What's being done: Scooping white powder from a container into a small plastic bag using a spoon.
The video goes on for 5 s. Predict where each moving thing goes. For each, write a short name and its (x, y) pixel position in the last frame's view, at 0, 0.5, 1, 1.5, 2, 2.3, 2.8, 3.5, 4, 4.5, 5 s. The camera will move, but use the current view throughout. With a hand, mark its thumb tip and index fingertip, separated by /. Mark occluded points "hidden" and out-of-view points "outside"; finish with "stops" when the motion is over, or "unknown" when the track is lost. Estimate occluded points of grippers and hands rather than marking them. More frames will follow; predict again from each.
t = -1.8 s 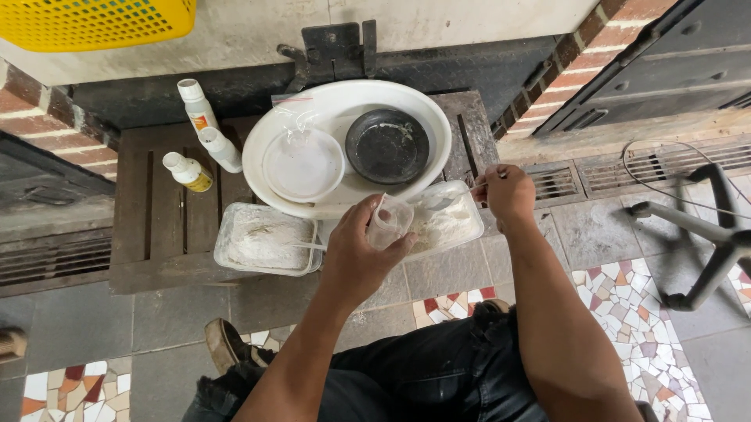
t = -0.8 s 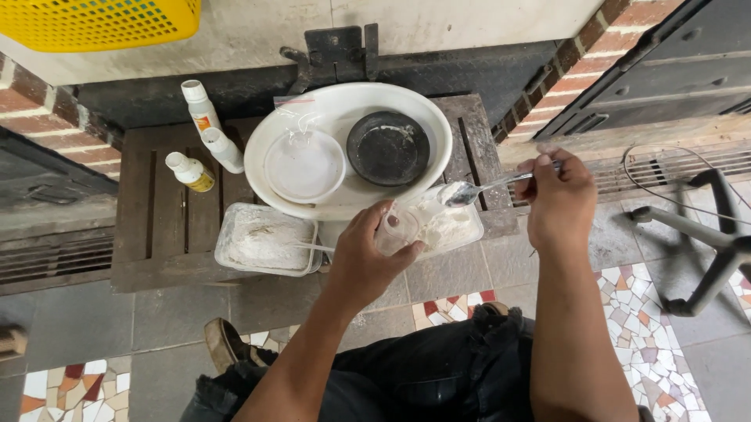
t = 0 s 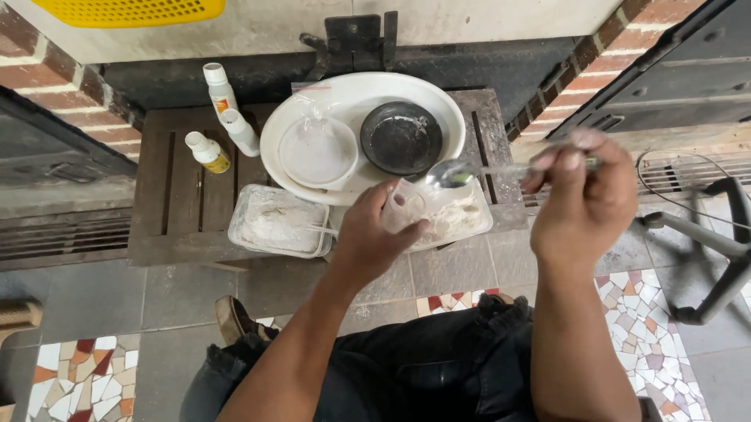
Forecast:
metal spoon: (507, 170) (444, 192) (441, 190) (446, 193) (445, 193) (443, 192) (446, 192) (450, 190) (487, 186) (493, 184) (496, 177)
small clear plastic bag: (404, 207) (384, 198) (386, 198) (389, 198) (389, 199) (389, 200) (388, 200) (388, 201) (392, 203) (411, 220) (403, 210)
left hand: (425, 224)/(399, 183) (408, 214)/(376, 172) (410, 214)/(379, 173) (411, 214)/(380, 172) (414, 216)/(383, 174) (414, 217)/(383, 176) (412, 218)/(380, 176) (412, 216)/(380, 175) (413, 219)/(384, 180) (430, 234)/(404, 192) (418, 225)/(391, 189)
right hand: (577, 149)/(572, 141) (471, 170)/(461, 177) (461, 172)/(456, 175) (462, 174)/(459, 175) (465, 174)/(460, 176) (465, 172)/(459, 177) (470, 171)/(462, 178) (475, 170)/(467, 174) (519, 162)/(512, 161) (542, 156)/(532, 146) (562, 157)/(551, 147)

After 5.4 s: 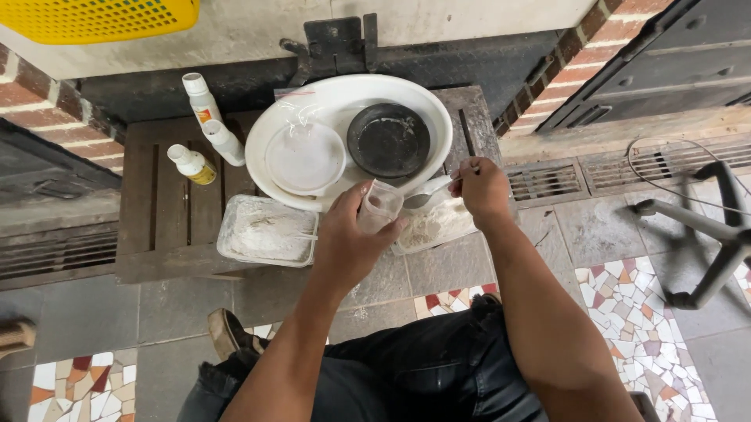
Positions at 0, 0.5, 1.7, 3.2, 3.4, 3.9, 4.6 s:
metal spoon: (444, 186) (443, 188) (436, 190) (448, 188) (459, 188) (487, 182) (446, 201)
small clear plastic bag: (380, 207) (381, 208) (380, 208) (382, 209) (382, 209) (399, 221) (401, 221)
left hand: (404, 223)/(372, 187) (403, 225)/(373, 187) (402, 223)/(372, 187) (404, 223)/(373, 186) (403, 225)/(375, 186) (416, 238)/(392, 196) (419, 234)/(395, 198)
right hand: (468, 164)/(458, 173) (466, 169)/(462, 175) (456, 173)/(451, 174) (474, 164)/(464, 174) (486, 162)/(480, 167) (535, 156)/(523, 150) (479, 195)/(472, 182)

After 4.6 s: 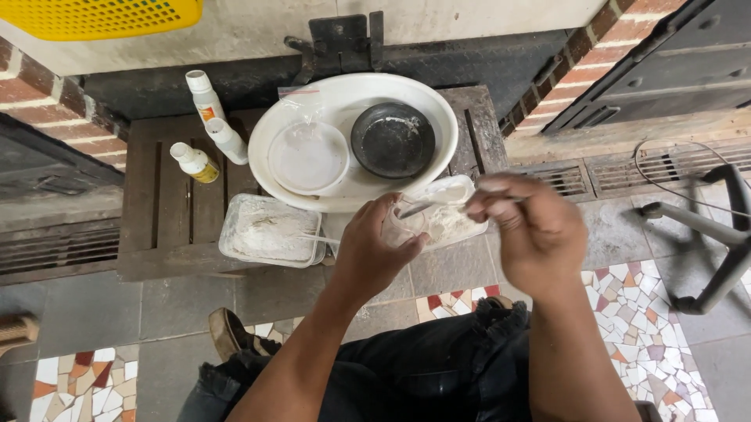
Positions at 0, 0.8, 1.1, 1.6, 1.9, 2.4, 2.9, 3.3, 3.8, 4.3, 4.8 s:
metal spoon: (452, 204) (457, 190) (459, 190) (462, 188) (447, 188) (445, 191) (445, 190) (448, 190) (462, 188) (470, 187) (473, 185)
small clear plastic bag: (405, 223) (390, 212) stops
left hand: (423, 236)/(399, 199) (411, 226)/(381, 191) stops
right hand: (486, 198)/(479, 184) (483, 164)/(477, 169) (484, 165)/(476, 173) (485, 164)/(479, 171) (465, 169)/(460, 173) (464, 173)/(462, 176) (464, 173)/(464, 175) (469, 172)/(469, 175) (484, 170)/(478, 174) (499, 168)/(494, 173) (500, 166)/(497, 171)

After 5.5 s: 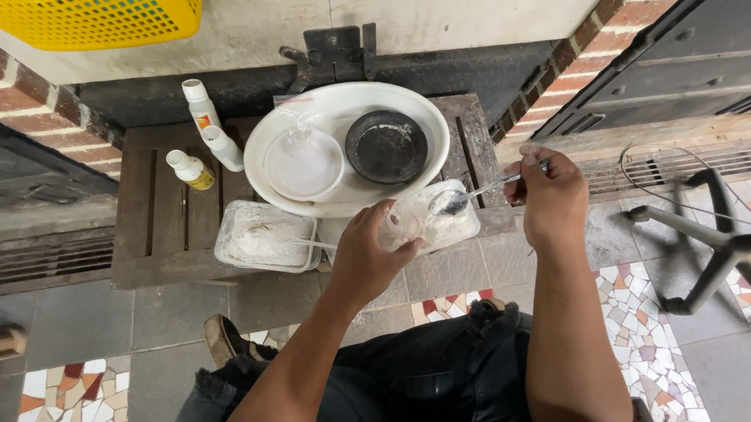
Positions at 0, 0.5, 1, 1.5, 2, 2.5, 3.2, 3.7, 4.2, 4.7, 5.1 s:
metal spoon: (488, 188) (462, 197) (477, 183) (465, 193) (454, 192) (457, 193) (463, 189) (488, 185) (436, 219) (432, 195) (427, 195)
small clear plastic bag: (400, 227) (404, 230) (394, 224) (389, 221) (391, 222) (391, 222) (391, 223) (402, 229) (403, 229) (371, 208) (375, 212)
left hand: (416, 242)/(391, 205) (422, 242)/(398, 207) (413, 237)/(386, 202) (408, 233)/(379, 199) (412, 236)/(382, 201) (412, 237)/(383, 200) (409, 237)/(384, 201) (415, 246)/(393, 207) (419, 244)/(396, 207) (396, 220)/(361, 188) (399, 223)/(368, 191)
right hand: (533, 160)/(523, 155) (499, 172)/(491, 162) (534, 159)/(522, 153) (492, 168)/(483, 174) (475, 170)/(470, 175) (478, 169)/(472, 174) (486, 168)/(479, 169) (538, 152)/(527, 145) (452, 219)/(441, 210) (460, 172)/(450, 176) (448, 174)/(441, 176)

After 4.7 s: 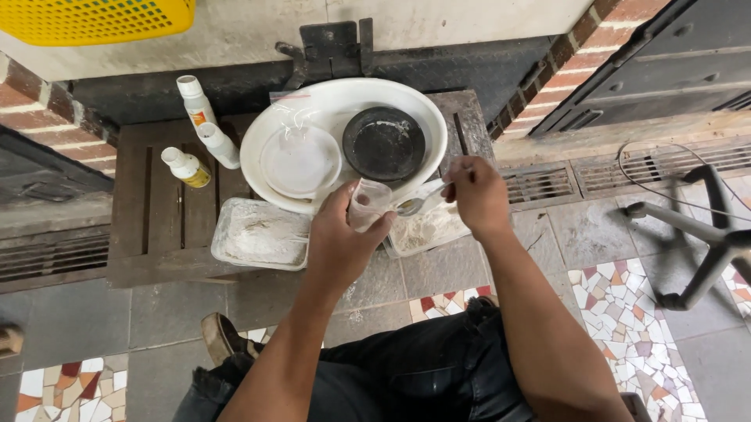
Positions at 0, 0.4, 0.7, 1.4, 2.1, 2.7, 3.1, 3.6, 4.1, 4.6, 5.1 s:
metal spoon: (432, 192) (427, 192) (425, 192) (437, 195) (429, 194) (431, 195) (440, 194) (441, 191) (465, 187) (475, 187) (480, 182)
small clear plastic bag: (370, 205) (374, 209) (375, 209) (377, 211) (375, 209) (376, 210) (376, 209) (375, 210) (381, 212) (393, 222) (393, 218)
left hand: (395, 217)/(360, 185) (398, 220)/(367, 189) (397, 220)/(367, 188) (400, 221)/(370, 190) (400, 220)/(369, 188) (401, 221)/(369, 189) (400, 221)/(368, 188) (400, 221)/(368, 188) (403, 227)/(374, 192) (415, 236)/(390, 199) (411, 233)/(392, 197)
right hand: (460, 169)/(449, 173) (447, 171)/(440, 173) (440, 174)/(435, 177) (458, 171)/(452, 175) (452, 175)/(449, 179) (455, 175)/(451, 180) (466, 172)/(460, 177) (463, 172)/(457, 178) (493, 165)/(486, 165) (528, 155)/(515, 148) (533, 170)/(526, 161)

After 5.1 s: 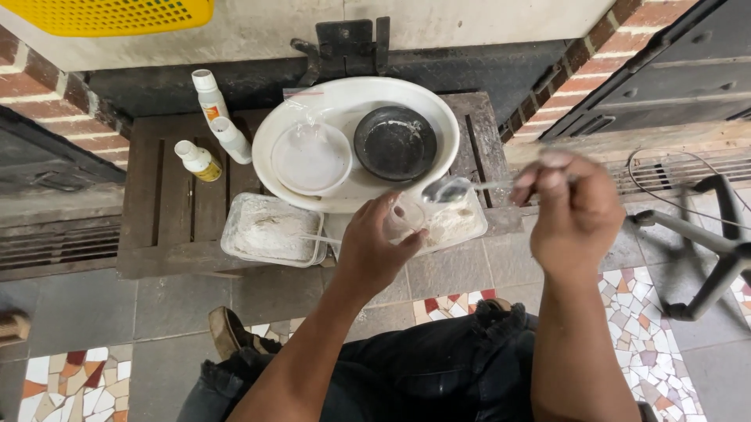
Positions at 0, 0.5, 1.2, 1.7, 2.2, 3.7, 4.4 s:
metal spoon: (495, 184) (478, 195) (476, 189) (486, 188) (487, 188) (455, 192) (457, 191)
right hand: (550, 173)/(543, 164) (504, 169)/(494, 179) (501, 170)/(494, 174) (518, 165)/(510, 164) (543, 155)/(529, 146) (482, 170)/(475, 175) (484, 170)/(477, 175)

